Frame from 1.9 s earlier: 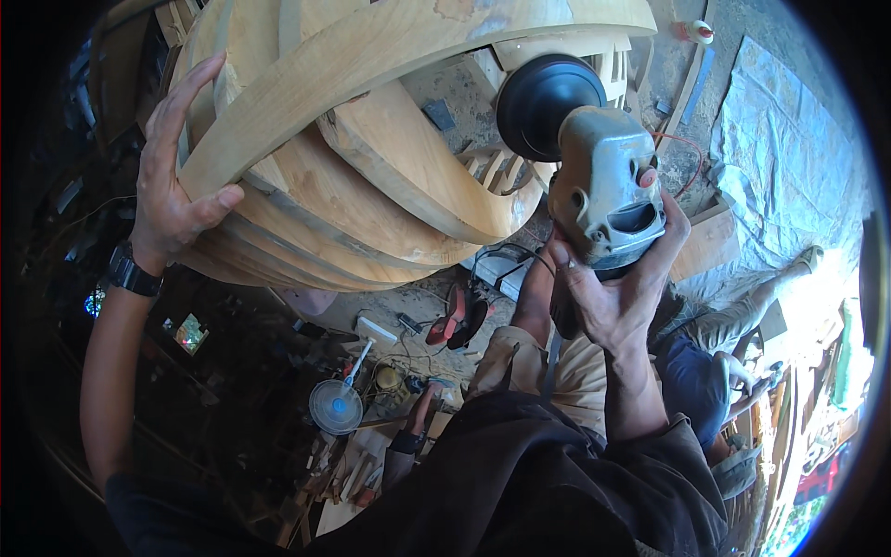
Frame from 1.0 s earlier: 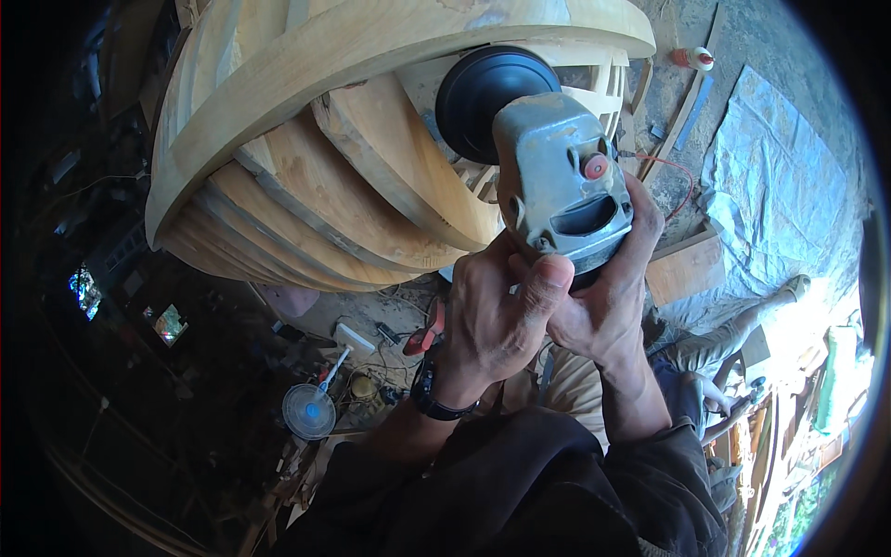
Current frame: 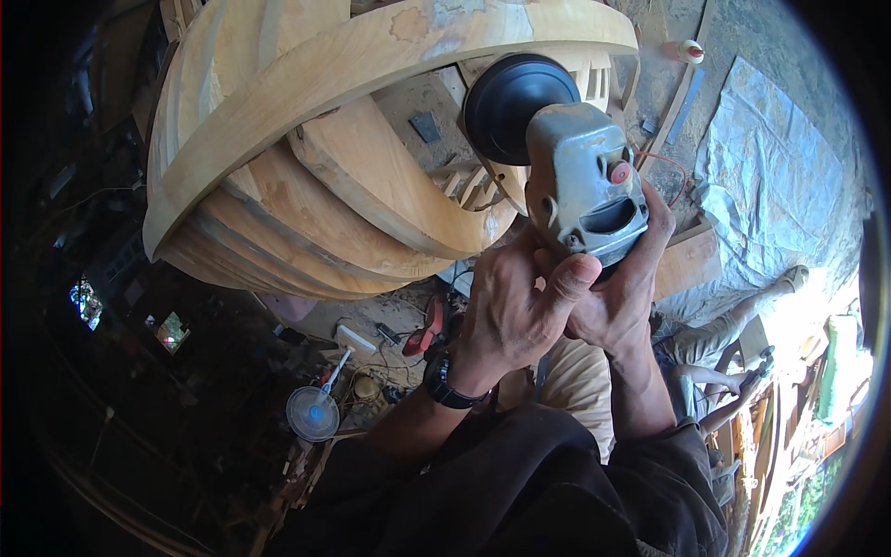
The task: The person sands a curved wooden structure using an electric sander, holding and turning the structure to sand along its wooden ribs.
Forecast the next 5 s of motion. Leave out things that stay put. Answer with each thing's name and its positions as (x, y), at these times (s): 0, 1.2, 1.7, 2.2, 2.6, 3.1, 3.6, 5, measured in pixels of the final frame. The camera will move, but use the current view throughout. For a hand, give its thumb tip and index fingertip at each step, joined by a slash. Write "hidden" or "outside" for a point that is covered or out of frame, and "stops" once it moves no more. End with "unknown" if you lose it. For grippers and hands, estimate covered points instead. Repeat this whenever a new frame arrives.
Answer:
grey electric sander with black disc: (578, 185) (599, 176) (581, 177) (580, 187) (561, 191) (581, 191) (561, 192) (535, 194)
left hand: (595, 270)/(571, 237) (620, 246)/(569, 244) (598, 254)/(552, 240) (596, 265)/(552, 239) (560, 277)/(514, 262) (140, 84)/(165, 88) (154, 79)/(180, 94) (157, 74)/(187, 92)
right hand: (536, 268)/(631, 175) (556, 243)/(641, 172) (535, 248)/(625, 175) (536, 253)/(629, 182) (520, 263)/(613, 178) (541, 259)/(633, 178) (535, 275)/(619, 168) (524, 287)/(603, 167)

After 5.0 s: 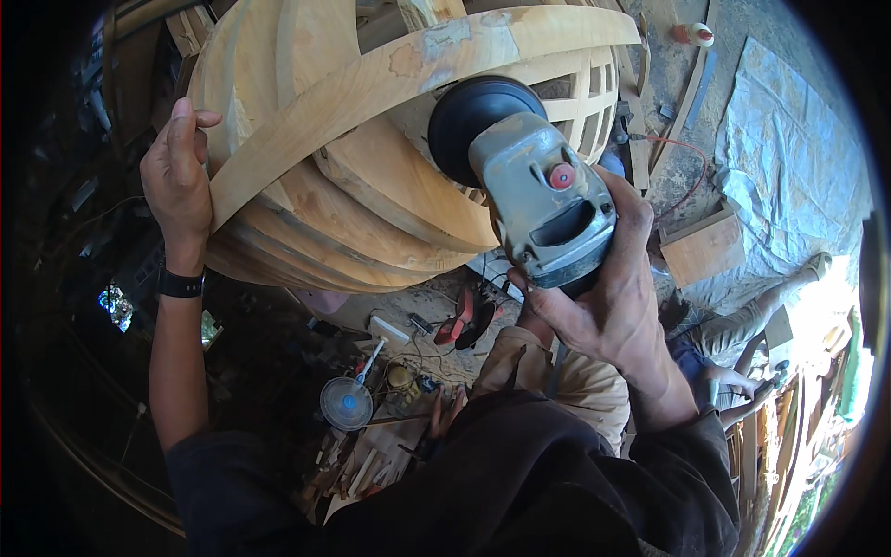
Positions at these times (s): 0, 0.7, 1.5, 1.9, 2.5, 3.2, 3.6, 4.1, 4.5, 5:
grey electric sander with black disc: (537, 195) (559, 188) (606, 176) (615, 166) (600, 169) (612, 162) (610, 159) (630, 158) (629, 162) (611, 163)
right hand: (532, 279)/(599, 167) (528, 254)/(616, 171) (570, 218)/(642, 158) (591, 204)/(647, 154) (586, 210)/(640, 153) (600, 202)/(644, 147) (599, 199)/(645, 145) (622, 173)/(648, 149) (620, 181)/(652, 150) (597, 206)/(641, 152)

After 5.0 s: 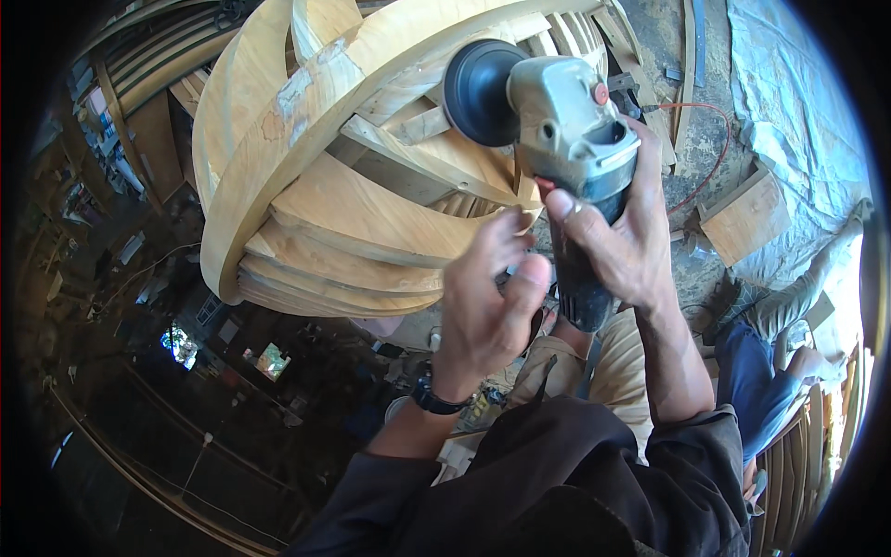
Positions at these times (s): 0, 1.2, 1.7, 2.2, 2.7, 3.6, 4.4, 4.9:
grey electric sander with black disc: (568, 142) (483, 178) (478, 184) (514, 158) (516, 152) (548, 175) (500, 189) (498, 202)
left hand: (536, 261)/(523, 214) (507, 259)/(531, 243) (487, 258)/(526, 234) (530, 241)/(544, 235) (545, 234)/(548, 222) (576, 246)/(551, 235) (511, 270)/(514, 233) (505, 284)/(512, 252)
right hand: (555, 197)/(609, 118) (472, 281)/(547, 150) (475, 285)/(544, 151) (496, 260)/(570, 139) (510, 249)/(578, 133) (522, 255)/(602, 157) (477, 278)/(557, 170) (470, 288)/(556, 186)

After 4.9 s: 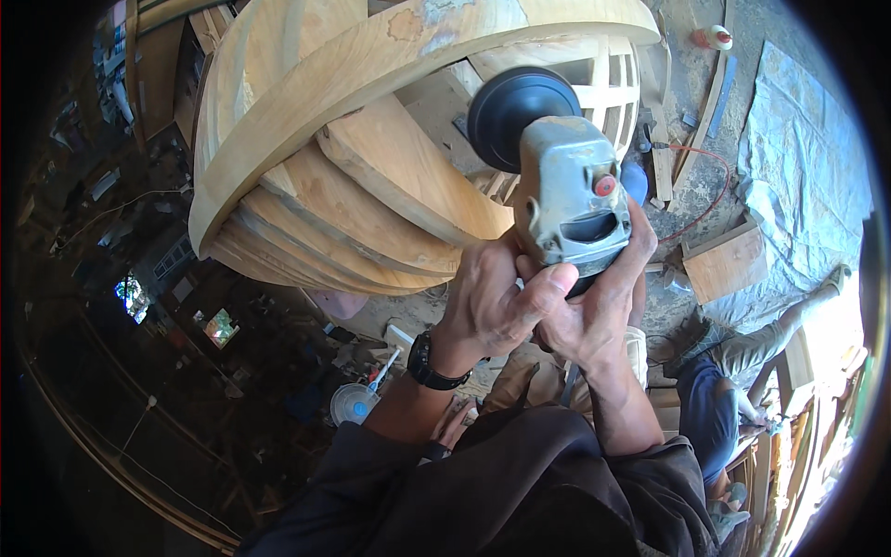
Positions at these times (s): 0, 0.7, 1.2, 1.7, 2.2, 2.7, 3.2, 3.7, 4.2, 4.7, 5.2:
grey electric sander with black disc: (565, 192) (534, 187) (555, 192) (539, 183) (559, 182) (574, 173) (548, 179) (530, 186) (554, 182) (561, 176) (573, 176)
left hand: (570, 272)/(556, 245) (539, 276)/(546, 229) (552, 283)/(566, 249) (537, 278)/(567, 245) (557, 276)/(576, 246) (576, 263)/(580, 242) (560, 268)/(559, 240) (528, 272)/(547, 230) (549, 271)/(566, 232) (565, 266)/(567, 235) (515, 250)/(480, 214)
right hand: (520, 272)/(620, 192) (493, 276)/(608, 179) (518, 289)/(628, 180) (508, 290)/(608, 165) (524, 283)/(632, 163) (535, 267)/(634, 160) (512, 273)/(617, 168) (499, 282)/(600, 175) (520, 279)/(618, 169) (521, 273)/(622, 164) (546, 252)/(641, 169)

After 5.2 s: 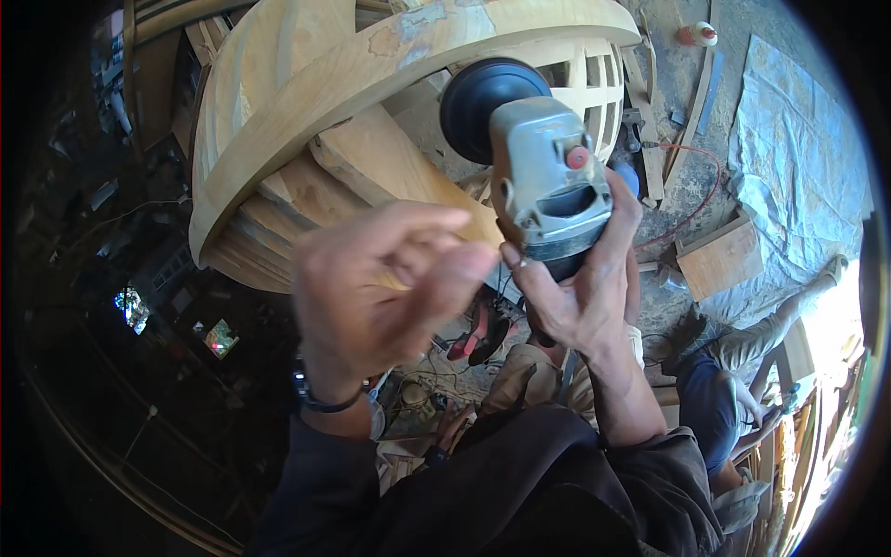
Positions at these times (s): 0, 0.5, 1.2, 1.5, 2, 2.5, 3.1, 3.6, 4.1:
grey electric sander with black disc: (543, 173) (552, 171) (577, 147) (595, 142) (606, 136) (620, 133) (624, 133) (606, 139) (582, 144)
left hand: (481, 246)/(451, 215) (259, 62)/(293, 13) (273, 66)/(298, 37) (278, 69)/(299, 39) (278, 76)/(295, 38) unknown
right hand: (522, 248)/(610, 161) (523, 243)/(614, 160) (555, 206)/(618, 140) (581, 198)/(632, 138) (596, 192)/(644, 130) (609, 171)/(647, 126) (609, 168)/(651, 127) (595, 190)/(637, 133) (573, 213)/(619, 139)

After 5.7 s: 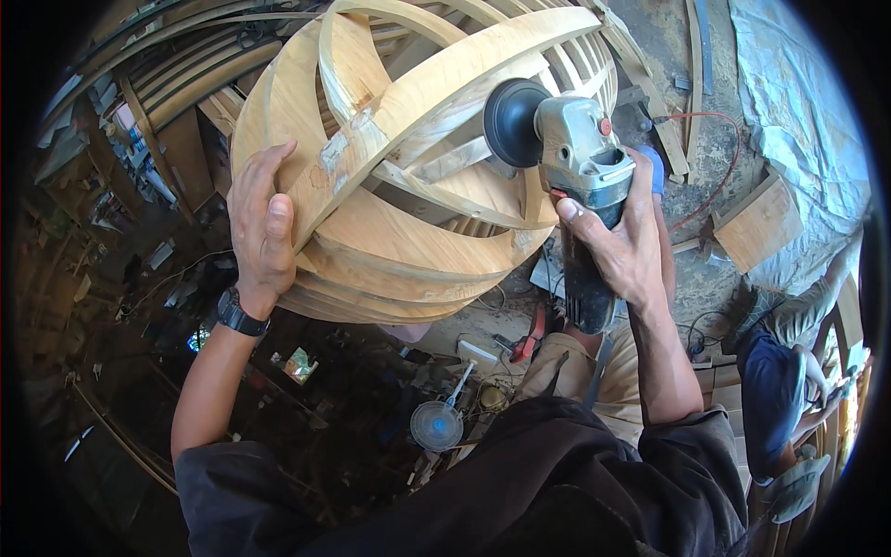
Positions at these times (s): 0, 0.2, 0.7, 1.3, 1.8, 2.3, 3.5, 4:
grey electric sander with black disc: (578, 164) (571, 167) (581, 184) (494, 220) (480, 233) (466, 240) (704, 245) (778, 308)
right hand: (561, 204)/(610, 144) (559, 210)/(609, 149) (568, 228)/(616, 166) (491, 286)/(545, 194) (485, 299)/(532, 206) (477, 305)/(515, 217) (711, 262)/(716, 227) (792, 339)/(795, 280)

